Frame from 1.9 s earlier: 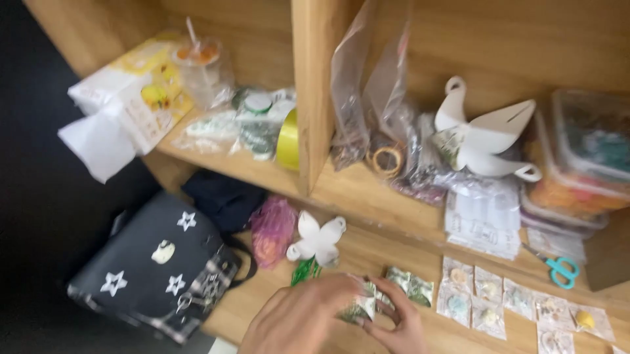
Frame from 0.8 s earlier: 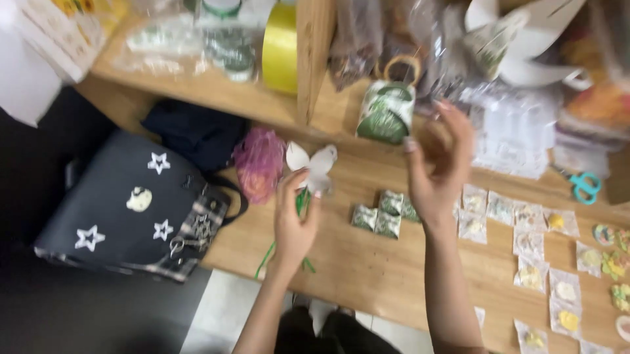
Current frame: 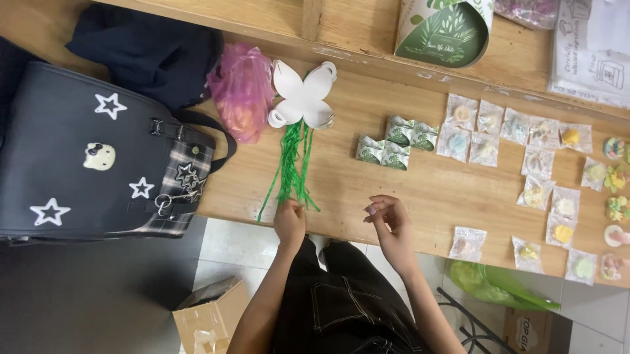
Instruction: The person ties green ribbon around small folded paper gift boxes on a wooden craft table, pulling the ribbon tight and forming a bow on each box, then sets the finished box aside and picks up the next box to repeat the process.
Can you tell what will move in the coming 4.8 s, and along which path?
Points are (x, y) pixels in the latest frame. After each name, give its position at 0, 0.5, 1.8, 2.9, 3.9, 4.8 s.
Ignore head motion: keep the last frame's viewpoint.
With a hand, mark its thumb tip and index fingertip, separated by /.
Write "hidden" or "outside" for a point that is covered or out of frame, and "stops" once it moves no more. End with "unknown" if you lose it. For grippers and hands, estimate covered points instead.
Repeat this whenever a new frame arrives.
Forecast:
green and white leaf-print gift box: (443, 31) (443, 31) (443, 31) (490, 18) (517, 28) (567, 22)
green ribbon strand: hidden (309, 202) (488, 162) outside (621, 15) outside
left hand: (303, 208)/(298, 207) (315, 205)/(312, 203) (580, 221)/outside (581, 95)/outside outside outside
right hand: (372, 211)/(374, 201) (320, 192)/(318, 198) (471, 194)/(470, 155) outside outside outside

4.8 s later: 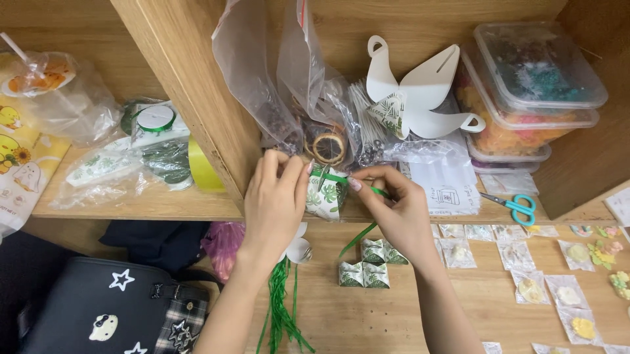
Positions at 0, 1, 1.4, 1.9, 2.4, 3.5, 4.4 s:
green and white leaf-print gift box: (324, 195) (342, 193) stops
green ribbon strand: (346, 182) (367, 181) (381, 180) (370, 162) (391, 138) (367, 148) (364, 137)
left hand: (311, 169)/(304, 170) (271, 108)/(284, 131) (347, 138)/(354, 136) (393, 176)/(404, 149) (382, 147)/(389, 136) (358, 130)/(362, 119) (346, 122)/(351, 110)
right hand: (355, 187)/(354, 180) (453, 216)/(463, 201) (460, 188)/(472, 164) (428, 156)/(462, 128) (429, 113)/(420, 111) (393, 123)/(375, 113) (377, 124)/(369, 139)

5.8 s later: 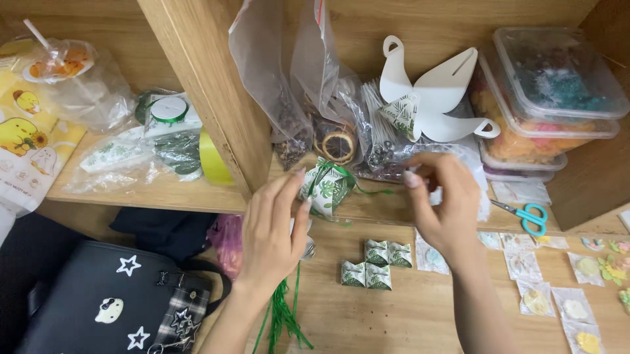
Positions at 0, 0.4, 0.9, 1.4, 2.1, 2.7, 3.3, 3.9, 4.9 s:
green and white leaf-print gift box: (326, 188) (329, 188) (338, 191) (342, 194) (345, 186) (338, 185) (336, 189) (339, 190) (342, 204)
green ribbon strand: (340, 176) (328, 174) (331, 169) (333, 175) (338, 161) (337, 165) (335, 167) (341, 181) (341, 192)
left hand: (309, 207)/(300, 179) (315, 190)/(314, 172) (319, 186)/(316, 166) (317, 191)/(308, 192) (329, 159)/(331, 148) (320, 153)/(313, 143) (340, 173)/(343, 154) (332, 176)/(336, 167) (338, 196)/(344, 181)
right hand: (406, 173)/(413, 165) (346, 176)/(351, 170) (352, 170)/(357, 168) (356, 166)/(364, 169) (361, 155)/(351, 150) (353, 164)/(347, 150) (346, 166)/(338, 156) (357, 162)/(343, 148) (350, 180)/(345, 169)

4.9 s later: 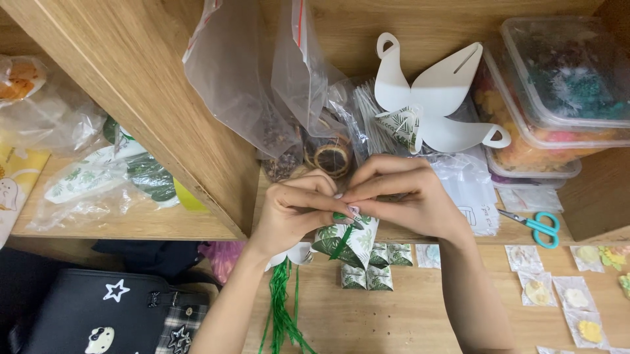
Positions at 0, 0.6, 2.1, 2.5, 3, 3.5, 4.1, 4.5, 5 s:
green and white leaf-print gift box: (348, 240) (351, 217) (353, 216) (350, 218) (341, 218) (347, 217) (355, 216) (357, 222) (360, 220)
green ribbon strand: (345, 222) (346, 183) (350, 179) (341, 180) (342, 182) (340, 189) (355, 185) (356, 190) (348, 190)
left hand: (342, 227)/(348, 210) (336, 181)/(336, 178) (337, 184)/(344, 174) (338, 184)/(343, 173) (332, 188)/(338, 172) (329, 193)/(336, 179) (345, 195)/(353, 177) (348, 189)/(352, 178) (343, 184)/(345, 173)
right hand: (355, 208)/(349, 196) (363, 183)/(358, 171) (375, 189)/(368, 168) (365, 187)/(368, 176) (355, 199)/(360, 182) (353, 196)/(348, 188) (360, 191)/(362, 189) (365, 198)/(361, 193) (368, 186)/(358, 173)

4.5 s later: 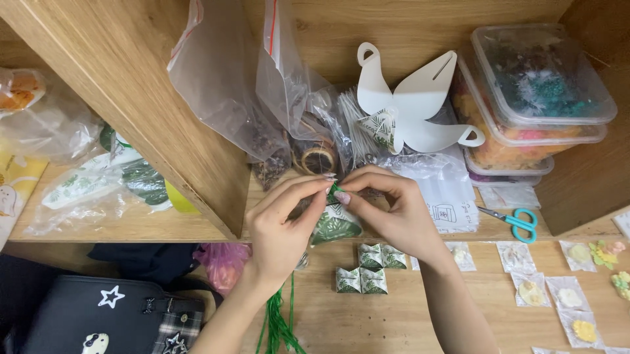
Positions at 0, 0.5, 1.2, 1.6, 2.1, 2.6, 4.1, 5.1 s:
green and white leaf-print gift box: (334, 222) (337, 222) (336, 221) (335, 211) (331, 213) (341, 223) (399, 289) (397, 283)
green ribbon strand: (333, 193) (326, 193) (330, 194) (334, 192) (328, 190) (333, 202) (398, 290) (397, 281)
left hand: (325, 192)/(327, 180) (321, 187)/(322, 177) (322, 191)/(323, 179) (306, 200)/(308, 191) (296, 196)/(291, 169) (344, 247)/(317, 175) outside/(342, 318) (340, 325)/(336, 287)
right hand: (343, 200)/(339, 195) (346, 188)/(337, 177) (350, 188)/(348, 185) (375, 198)/(378, 195) (367, 200)/(371, 168) (353, 213)/(353, 198) (408, 289)/(405, 282) (399, 292)/(404, 271)

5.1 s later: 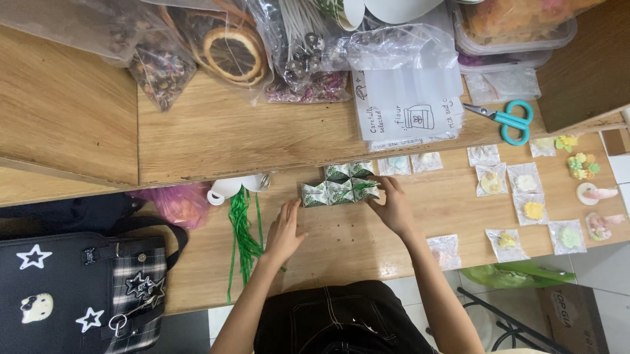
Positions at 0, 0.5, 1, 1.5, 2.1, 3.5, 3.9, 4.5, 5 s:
green and white leaf-print gift box: (314, 194) (310, 196) (299, 247) (276, 277) (208, 137) (241, 116) stops
green ribbon strand: hidden hidden hidden hidden hidden hidden (246, 242) (240, 264) (199, 304)
left hand: (306, 235)/(299, 200) (305, 210)/(299, 179) (294, 263)/(289, 217) (262, 314)/(247, 246) (160, 188)/(110, 123) (251, 242)/(238, 244) (251, 243)/(248, 248) (245, 268)/(247, 275) (264, 323)/(259, 325)
right hand: (367, 199)/(372, 177) (354, 233)/(355, 214) (320, 275)/(311, 212) (315, 294)/(302, 232) (221, 192)/(189, 118) (284, 271)/(282, 259) (293, 273)/(291, 264) (294, 274)/(291, 263) (284, 283)/(271, 286)

